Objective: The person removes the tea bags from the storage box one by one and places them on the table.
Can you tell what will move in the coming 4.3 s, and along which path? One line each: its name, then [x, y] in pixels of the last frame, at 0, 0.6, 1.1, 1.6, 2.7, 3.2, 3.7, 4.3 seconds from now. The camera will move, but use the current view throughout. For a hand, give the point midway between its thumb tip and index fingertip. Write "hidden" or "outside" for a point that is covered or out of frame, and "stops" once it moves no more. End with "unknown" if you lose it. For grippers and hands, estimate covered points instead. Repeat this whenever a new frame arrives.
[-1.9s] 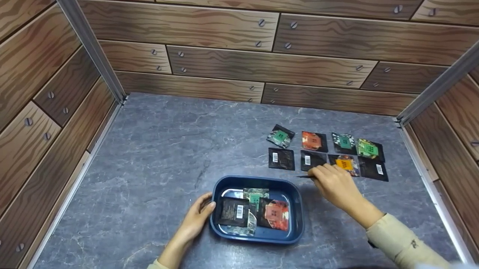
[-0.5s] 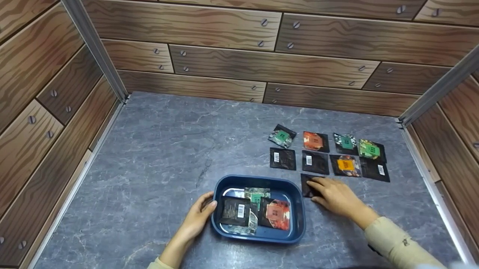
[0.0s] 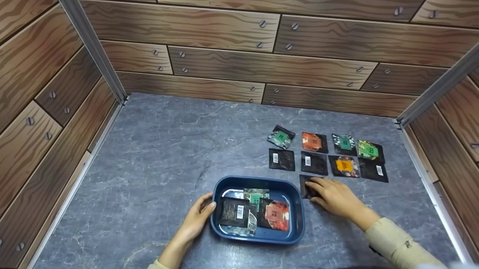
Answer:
black tea bag with barcode: [234, 212] [234, 212] [234, 212] [234, 212] [226, 207] [232, 213] [254, 197] [297, 184]
right hand: [313, 192] [298, 189] [271, 201] [248, 213] [238, 217] [242, 213] [265, 201] [309, 189]

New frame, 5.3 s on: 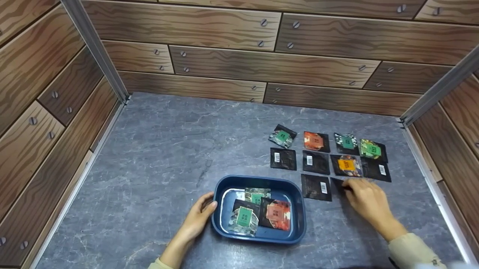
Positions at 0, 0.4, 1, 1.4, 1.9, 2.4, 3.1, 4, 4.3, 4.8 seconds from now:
green and grey patterned tea bag: [245, 217] [245, 217] [245, 217] [245, 217] [245, 217] [245, 217] [236, 220] stops
right hand: [349, 189] [346, 193] [344, 193] [331, 189] [304, 186] [274, 206] [253, 221] [250, 226] [247, 224] [250, 219]

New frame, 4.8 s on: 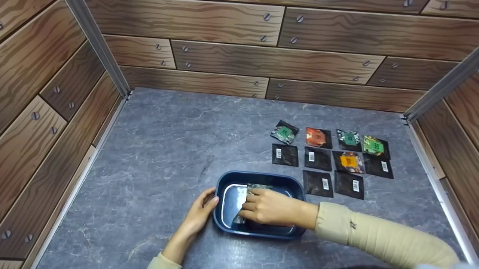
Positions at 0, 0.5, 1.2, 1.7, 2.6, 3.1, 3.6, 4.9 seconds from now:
green and grey patterned tea bag: [239, 216] [258, 195] [319, 184] [357, 181] [376, 188] [377, 187] [376, 185] [381, 190]
right hand: [251, 214] [269, 202] [335, 185] [372, 186] [386, 194] [381, 196] [377, 194] [319, 192]

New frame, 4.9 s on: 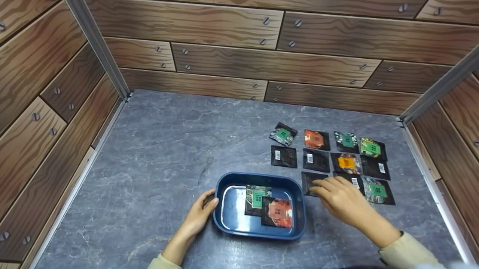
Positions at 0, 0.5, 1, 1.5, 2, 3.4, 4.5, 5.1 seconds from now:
red and black tea bag: [277, 212] [277, 212] [277, 212] [277, 212] [278, 224] [274, 210] [321, 195] [330, 204]
right hand: [318, 193] [291, 194] [277, 211] [273, 217] [269, 215] [281, 203] [331, 195] [341, 200]

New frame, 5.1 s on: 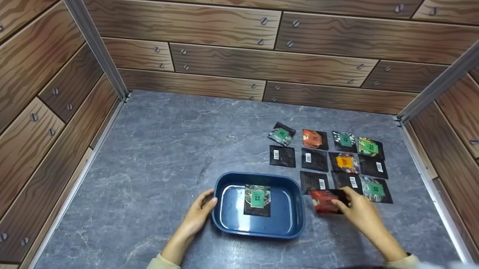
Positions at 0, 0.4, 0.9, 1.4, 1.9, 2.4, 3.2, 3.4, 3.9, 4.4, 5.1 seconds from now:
red and black tea bag: [328, 201] [319, 209] [318, 213] [315, 204] stops
green and black tea bag: [257, 200] [257, 200] [257, 200] [257, 200] [257, 200] [257, 200] [250, 196] [249, 196] [244, 204] [257, 206] [293, 192]
right hand: [340, 199] [331, 207] [331, 210] [327, 200] [300, 193] [273, 199] [257, 205] [256, 206] [257, 206] [269, 206] [305, 195]

